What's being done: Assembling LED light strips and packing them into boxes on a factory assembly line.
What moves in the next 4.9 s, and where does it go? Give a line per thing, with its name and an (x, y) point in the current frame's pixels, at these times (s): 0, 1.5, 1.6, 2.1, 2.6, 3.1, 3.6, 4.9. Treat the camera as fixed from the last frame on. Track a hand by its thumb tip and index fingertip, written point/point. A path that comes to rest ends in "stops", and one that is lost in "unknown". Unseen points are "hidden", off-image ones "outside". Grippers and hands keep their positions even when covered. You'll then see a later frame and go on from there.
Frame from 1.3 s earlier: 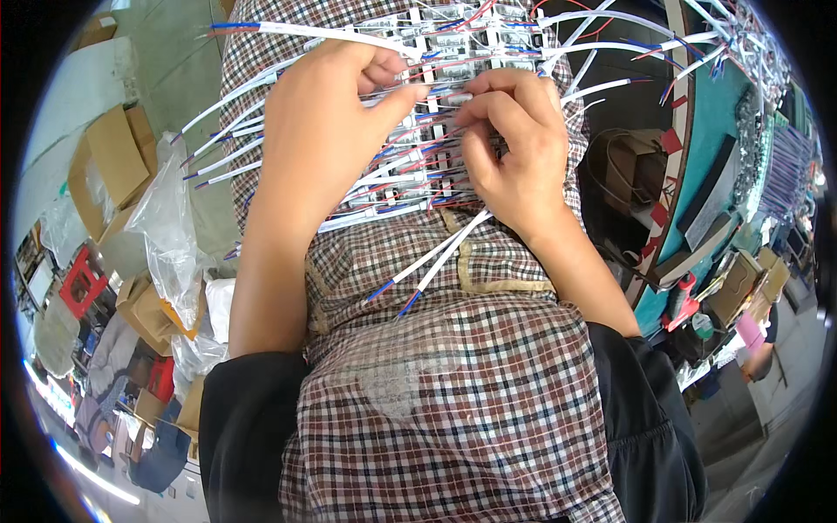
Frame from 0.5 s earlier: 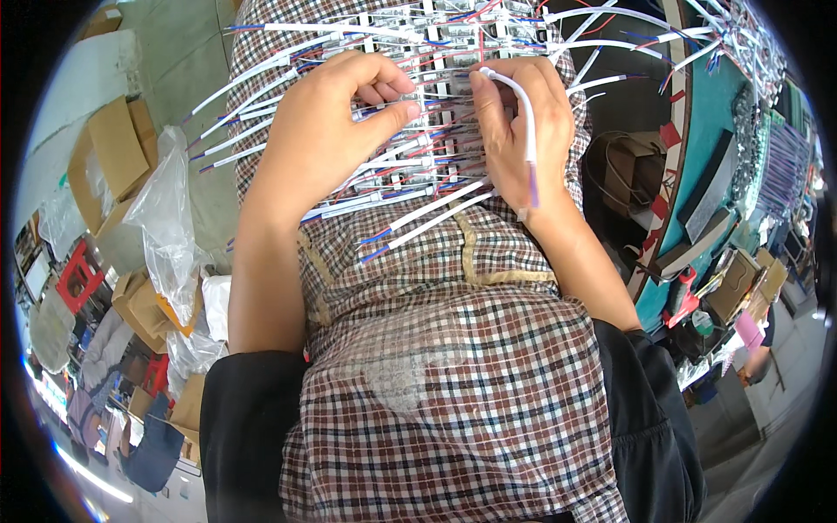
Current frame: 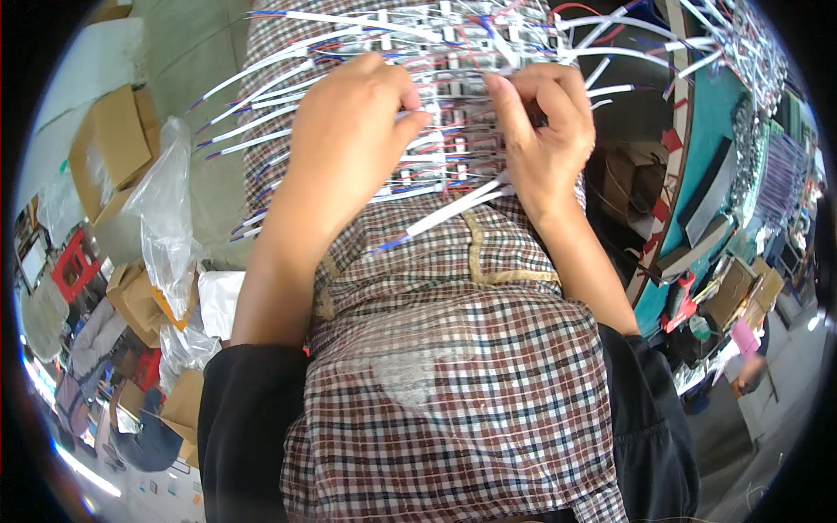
left hand: (421, 120)/(406, 99) (433, 146)/(416, 135) (435, 145)/(413, 138) (415, 118)/(424, 132) (424, 172)/(417, 153) (437, 156)/(430, 163) (431, 193)/(420, 179) (422, 171)/(419, 151)
right hand: (486, 84)/(506, 88) (503, 99)/(531, 102) (487, 128)/(518, 118) (482, 143)/(492, 121) (496, 127)/(510, 123) (481, 165)/(493, 150) (495, 155)/(514, 154) (485, 188)/(505, 179)

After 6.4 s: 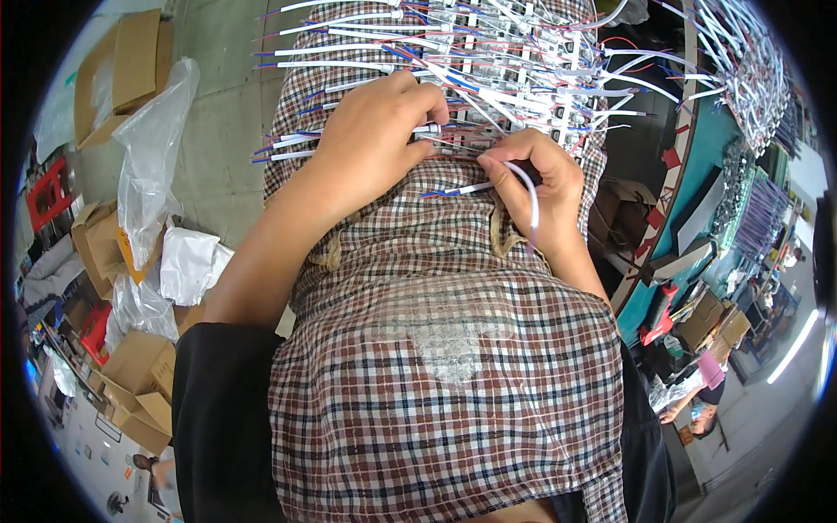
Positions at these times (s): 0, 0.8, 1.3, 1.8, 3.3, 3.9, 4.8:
circuit board panel with white cables: (490, 73) (501, 84) (502, 82) (505, 80) stops
left hand: (428, 148)/(433, 120) (442, 136)/(437, 127) (429, 132)/(423, 117) (427, 113)/(404, 107) (422, 89)/(400, 78) (479, 102)/(448, 113) (413, 56)/(398, 39)
right hand: (485, 161)/(494, 156) (474, 132)/(480, 118) (517, 107)/(501, 111) (515, 124)/(500, 112) (487, 138)/(488, 117) (477, 151)/(475, 132) (479, 144)/(479, 129)

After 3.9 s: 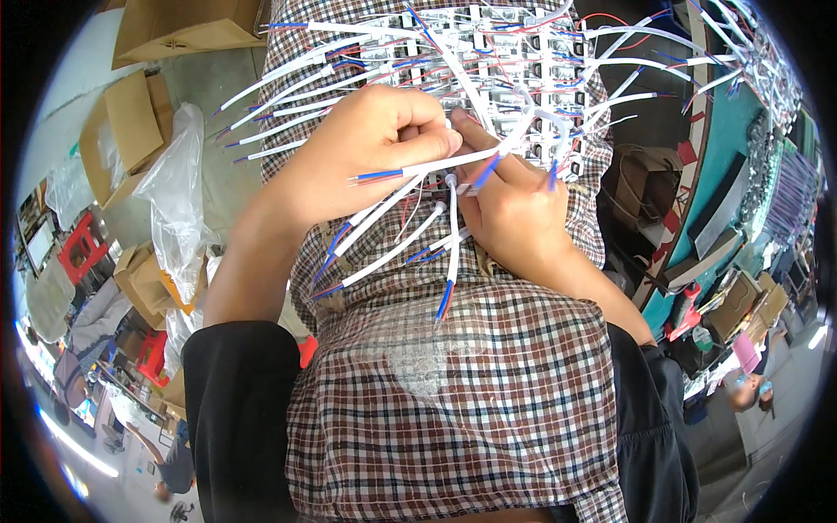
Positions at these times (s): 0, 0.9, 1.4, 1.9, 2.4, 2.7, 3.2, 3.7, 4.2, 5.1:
left hand: (448, 136)/(420, 152) (376, 94)/(356, 82) (452, 110)/(425, 114) (360, 77)/(348, 63) (439, 77)/(411, 80) (440, 84)/(418, 89) (358, 46)/(349, 33) (420, 42)/(409, 28) outside (386, 33)/(377, 33)
right hand: (467, 173)/(461, 154) (466, 168)/(461, 153) (469, 174)/(458, 152) (483, 164)/(465, 146) (464, 165)/(466, 143) (463, 164)/(463, 135) (462, 162)/(461, 129) (461, 161)/(460, 139) (469, 159)/(468, 144) (437, 135)/(397, 90)

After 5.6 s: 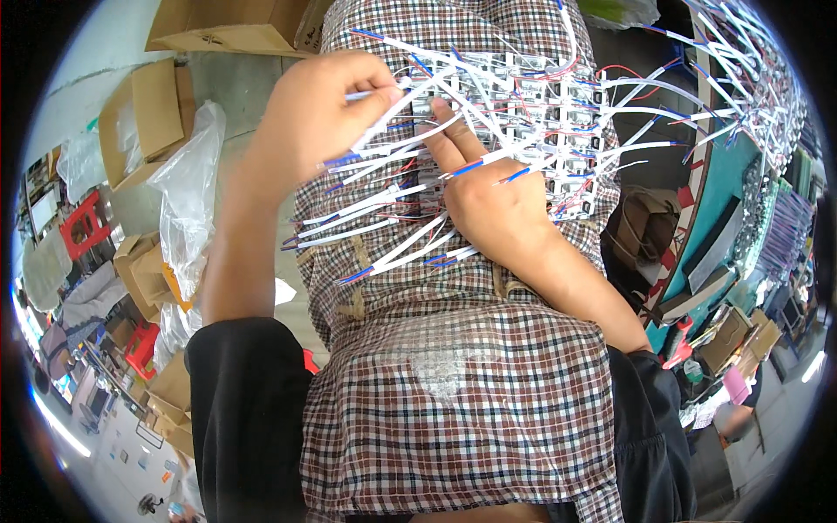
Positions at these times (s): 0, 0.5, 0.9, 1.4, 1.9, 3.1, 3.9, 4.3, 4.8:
circuit board panel with white cables: (510, 133) (522, 133) (509, 117) (529, 139) (532, 173) (530, 157) (527, 168) (527, 167) (525, 161)
left hand: (395, 95)/(385, 94) (362, 110)/(360, 100) (367, 73)/(364, 65) (408, 76)/(408, 64) (445, 108)/(442, 102) (442, 110)/(442, 106) (424, 93)/(423, 95) (436, 99)/(428, 101) (443, 100)/(437, 103)
right hand: (457, 174)/(431, 124) (445, 177)/(445, 112) (406, 121)/(411, 93) (499, 112)/(565, 44) (494, 92)/(492, 47) (500, 56)/(501, 42) (484, 80)/(489, 77) (488, 79)/(491, 74) (492, 86)/(490, 73)

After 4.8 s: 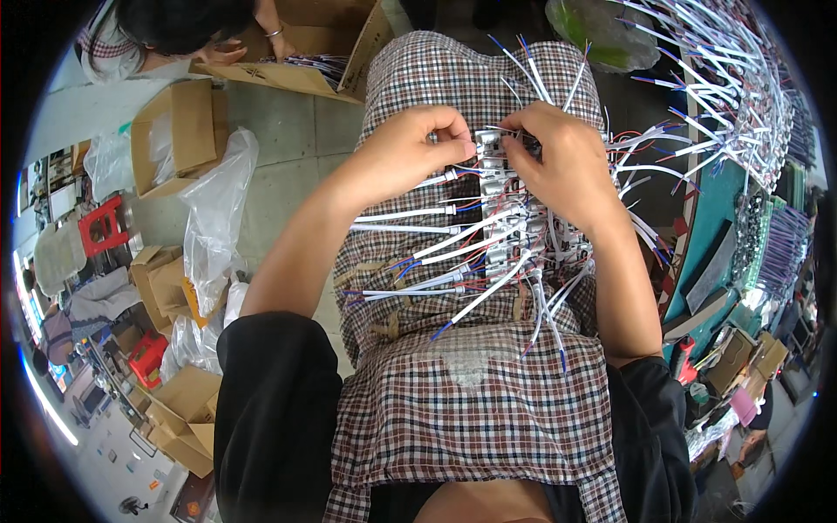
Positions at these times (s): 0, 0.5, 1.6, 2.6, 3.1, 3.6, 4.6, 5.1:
circuit board panel with white cables: (539, 204) (537, 203) (554, 193) (551, 204) (554, 205) (547, 202) (527, 184) (539, 185)
left hand: (472, 151)/(466, 153) (467, 146)/(463, 146) (471, 152)/(466, 149) (476, 153)/(472, 150) (478, 159)/(475, 155) (474, 151)/(471, 147) (436, 115)/(429, 119) (452, 122)/(447, 125)
right hand: (512, 139)/(511, 128) (505, 142)/(507, 132) (500, 157)/(508, 155) (507, 150)/(498, 158) (504, 151)/(502, 164) (549, 188)/(555, 149) (673, 381)/(656, 358) (689, 378)/(691, 361)

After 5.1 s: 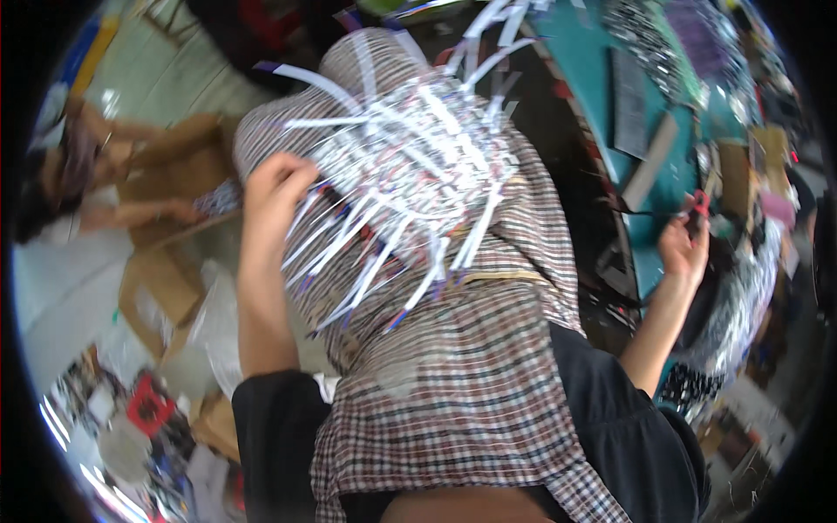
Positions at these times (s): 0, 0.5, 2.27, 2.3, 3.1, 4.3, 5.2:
circuit board panel with white cables: (416, 160) (404, 171) stops
red and black soldering gun: (700, 211) (731, 232) (416, 204) (416, 204) (412, 207) (425, 208) (455, 208)
right hand: (704, 218)/(696, 200) (710, 232)/(717, 189) (454, 257)/(450, 241) (454, 257)/(451, 241) (455, 257)/(446, 235) (469, 260)/(456, 232) (484, 263)/(473, 239)

